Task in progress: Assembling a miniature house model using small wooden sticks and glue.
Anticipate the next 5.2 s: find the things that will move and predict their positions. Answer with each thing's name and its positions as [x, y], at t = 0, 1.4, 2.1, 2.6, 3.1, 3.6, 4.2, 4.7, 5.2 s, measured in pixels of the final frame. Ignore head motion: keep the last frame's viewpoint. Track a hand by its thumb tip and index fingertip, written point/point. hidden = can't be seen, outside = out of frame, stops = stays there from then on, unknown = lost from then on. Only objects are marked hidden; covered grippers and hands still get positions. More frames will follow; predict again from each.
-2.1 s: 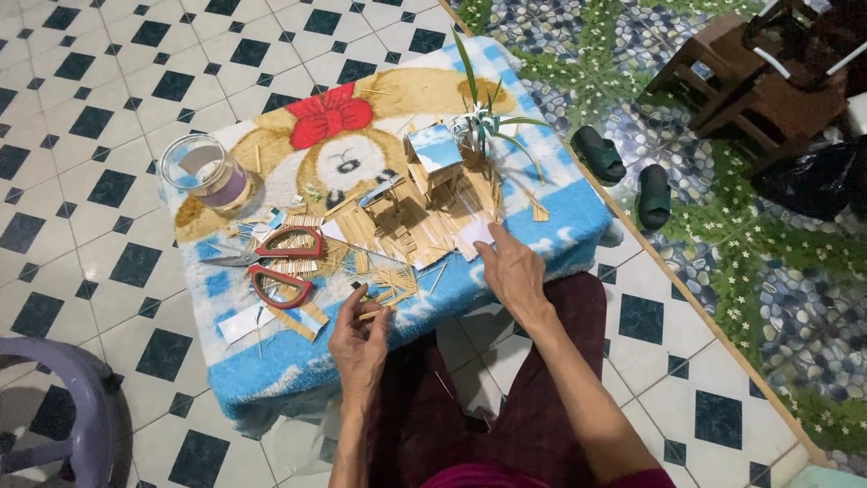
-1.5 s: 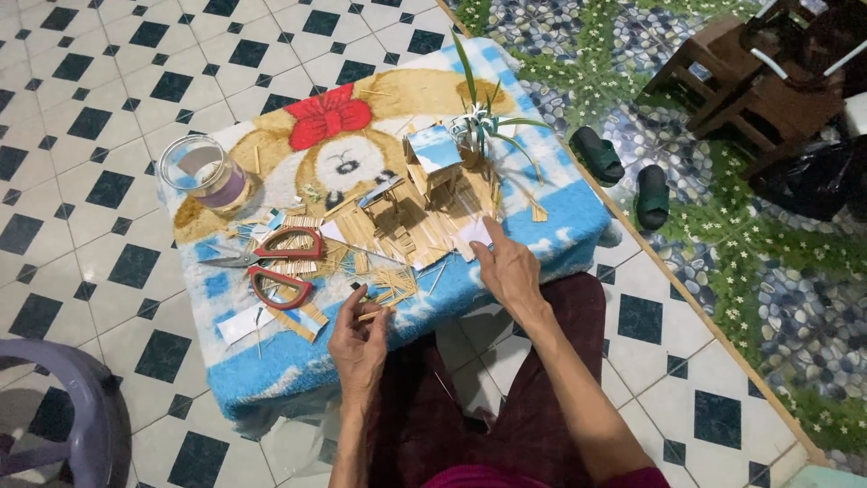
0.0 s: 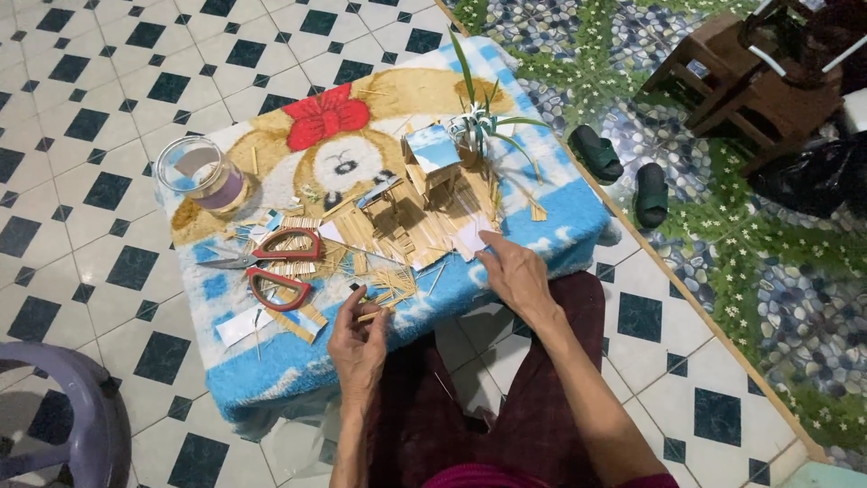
right hand: [483, 255]/[484, 237] [492, 256]/[492, 232] [492, 251]/[498, 243] [490, 259]/[492, 263] [486, 251]/[492, 229] [484, 252]/[483, 229] [480, 250]/[486, 227] [478, 249]/[485, 237] [477, 248]/[483, 228]

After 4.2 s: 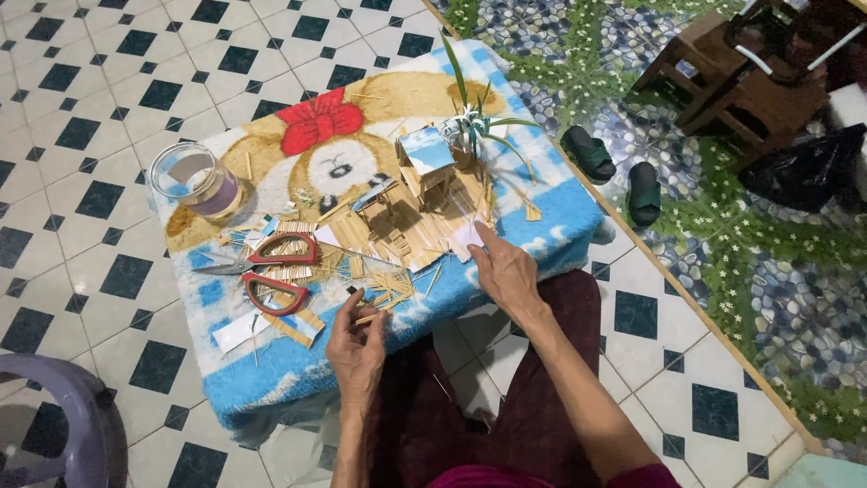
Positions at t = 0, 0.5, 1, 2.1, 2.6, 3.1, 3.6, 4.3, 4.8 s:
right hand: [476, 250]/[481, 226] [474, 249]/[480, 236] [472, 248]/[478, 228] [474, 235]/[480, 228] [477, 236]/[475, 235] [475, 232]/[477, 236] [496, 244]/[496, 238] [484, 238]/[483, 241] [498, 254]/[499, 247]

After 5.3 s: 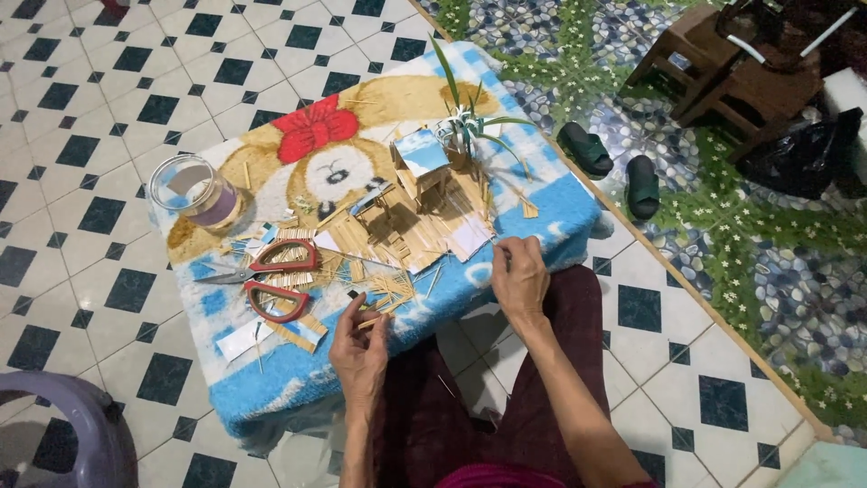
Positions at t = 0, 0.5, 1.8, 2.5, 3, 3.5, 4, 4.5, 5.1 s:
right hand: [499, 252]/[499, 248] [471, 223]/[473, 223] [486, 237]/[486, 235] [482, 238]/[484, 237] [490, 237]/[488, 237] [498, 244]/[498, 240] [487, 237]/[489, 236] [491, 250]/[491, 239] [485, 244]/[483, 239]

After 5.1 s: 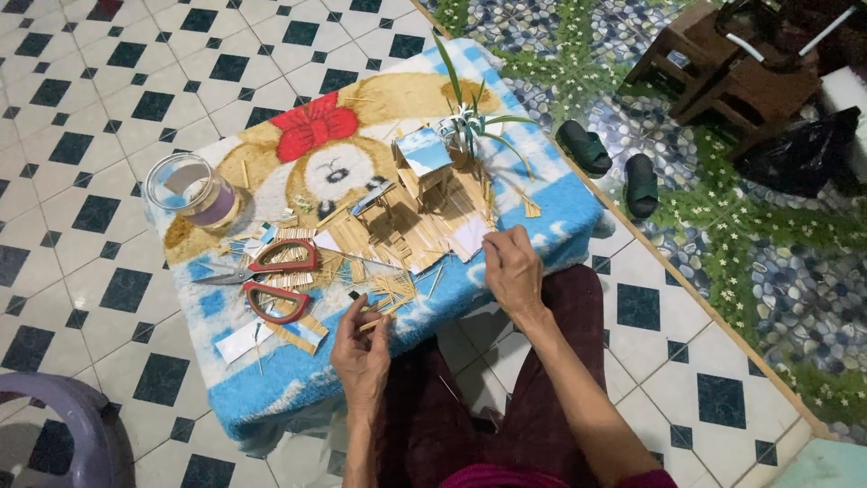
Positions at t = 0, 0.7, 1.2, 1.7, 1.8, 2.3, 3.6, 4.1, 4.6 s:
right hand: [488, 245]/[486, 240] [473, 245]/[474, 242] [468, 237]/[473, 239] [492, 248]/[475, 235] [496, 250]/[479, 241] [500, 248]/[505, 240] [470, 212]/[472, 217] [471, 221]/[471, 226] [511, 250]/[513, 235]

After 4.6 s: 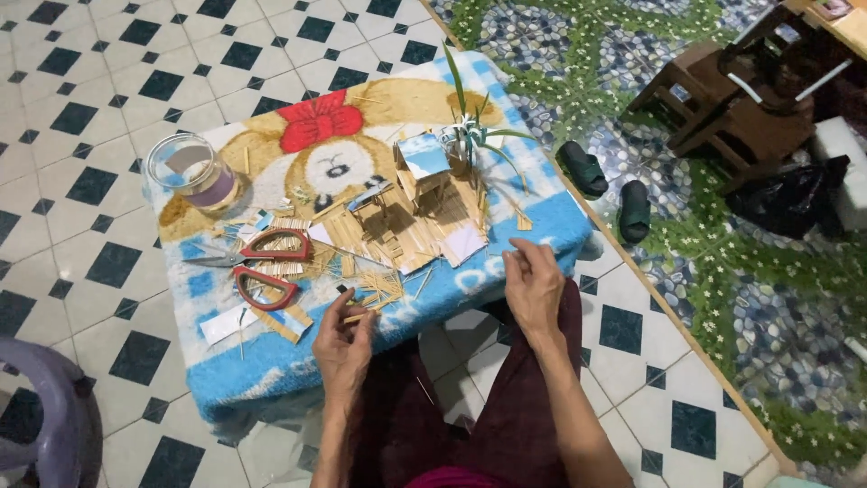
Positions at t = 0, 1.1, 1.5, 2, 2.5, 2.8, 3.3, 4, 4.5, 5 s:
thin wooden stick: hidden [486, 193] [498, 191] [520, 199] [533, 204] [549, 205] [561, 205] [557, 209] hidden hidden
left hand: [375, 317]/[354, 291] [374, 320]/[354, 292] [370, 319]/[353, 293] [355, 310]/[349, 282] [445, 266]/[434, 237] [497, 225]/[483, 201] [507, 229]/[492, 197] [504, 223]/[494, 204] [491, 224]/[487, 213] [477, 222]/[473, 212]
right hand: [507, 259]/[510, 244] [502, 213]/[483, 203] [510, 208]/[506, 196] [529, 210]/[531, 202] [543, 210]/[545, 205] [555, 209]/[554, 207] [567, 209]/[565, 206] [561, 211]/[561, 207] [493, 228]/[504, 207] [511, 210]/[510, 198]

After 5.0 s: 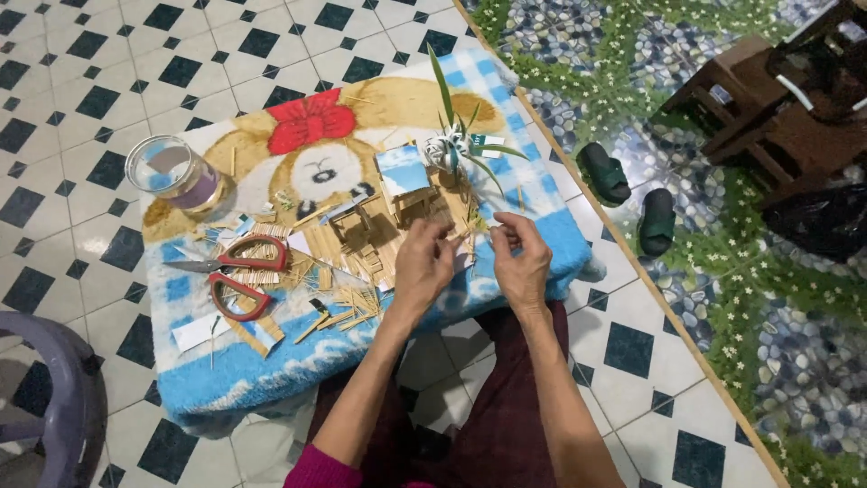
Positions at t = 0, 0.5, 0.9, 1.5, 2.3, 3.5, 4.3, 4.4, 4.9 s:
yellow-green glue tube: [471, 217] [471, 217] [476, 221] [506, 217] [500, 214] hidden [520, 222] stops
left hand: [459, 240]/[456, 229] [456, 235]/[457, 220] [451, 243]/[453, 229] [437, 291]/[436, 284] [393, 344]/[394, 332] [412, 303]/[411, 297] [469, 234]/[469, 226] [471, 236]/[471, 227] [474, 238]/[477, 232]
right hand: [497, 229]/[496, 216] [485, 239]/[484, 226] [484, 245]/[483, 234] [524, 234]/[521, 229] [483, 234]/[480, 232] [469, 219]/[471, 213] [493, 246]/[497, 240] stops

